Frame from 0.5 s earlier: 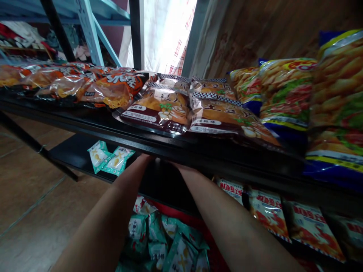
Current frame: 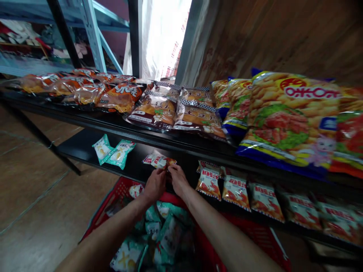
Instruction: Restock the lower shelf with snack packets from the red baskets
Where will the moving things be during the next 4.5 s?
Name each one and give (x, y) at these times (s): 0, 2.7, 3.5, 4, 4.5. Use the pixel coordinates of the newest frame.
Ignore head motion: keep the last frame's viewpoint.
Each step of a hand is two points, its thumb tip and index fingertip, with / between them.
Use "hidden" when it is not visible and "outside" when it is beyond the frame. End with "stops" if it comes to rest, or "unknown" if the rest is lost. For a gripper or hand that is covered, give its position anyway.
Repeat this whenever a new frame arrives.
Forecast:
white and orange snack packet: (159, 160) (209, 251) (206, 261) (203, 260) outside
left hand: (163, 176)/(168, 175) (181, 232)/(177, 232) (177, 218)/(177, 224) (182, 224)/(176, 227) unknown

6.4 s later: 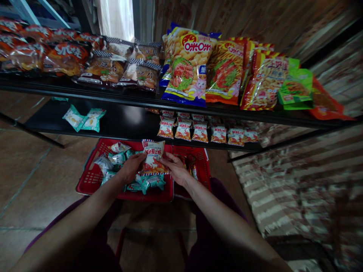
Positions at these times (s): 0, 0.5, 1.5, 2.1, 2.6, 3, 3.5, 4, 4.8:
white and orange snack packet: (153, 157) (163, 150) (161, 152) (153, 154) (152, 153) (152, 152) (153, 155) (147, 158) (150, 161)
left hand: (149, 153)/(150, 158) (156, 161)/(156, 163) (152, 165)/(155, 159) (149, 155)/(150, 154) (144, 151)/(144, 152) (141, 152)/(140, 152) (146, 149)/(146, 149) (138, 147)/(140, 145) (137, 146)/(143, 146)
right hand: (160, 159)/(160, 154) (167, 152)/(170, 151) (166, 154)/(169, 152) (161, 158)/(162, 152) (162, 159)/(162, 152) (162, 157)/(163, 151) (161, 164)/(156, 156) (156, 170)/(157, 156) (160, 170)/(160, 165)

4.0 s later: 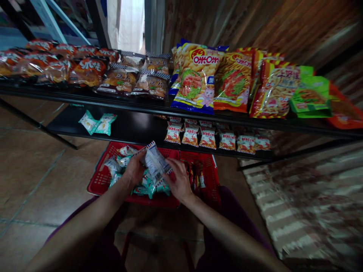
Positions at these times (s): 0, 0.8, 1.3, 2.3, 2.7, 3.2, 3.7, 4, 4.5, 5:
right hand: (164, 174)/(165, 161) (168, 175)/(167, 170) (167, 174)/(166, 168) (170, 173)/(168, 164) (171, 170)/(171, 163) (166, 172)/(170, 169) (169, 169)/(169, 167) (173, 164)/(174, 166) (174, 164)/(175, 167) (170, 171)/(170, 157)

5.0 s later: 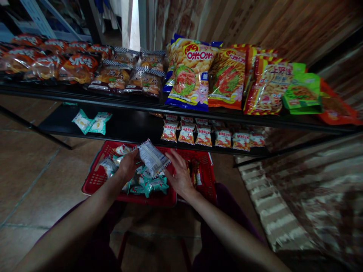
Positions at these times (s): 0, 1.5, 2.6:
left hand: (138, 150)/(141, 151) (141, 153)/(142, 153) (148, 162)/(147, 160)
right hand: (165, 169)/(165, 155) (162, 167)/(164, 170) (159, 168)/(159, 169)

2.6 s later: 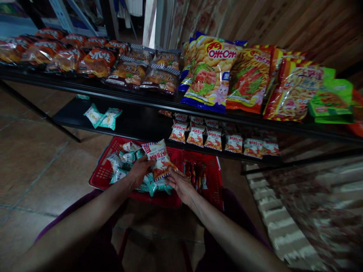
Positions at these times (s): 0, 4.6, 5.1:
white and orange snack packet: (159, 159) (167, 115) (167, 115)
right hand: (169, 167)/(168, 169) (165, 123)/(166, 118) (166, 123)/(165, 119)

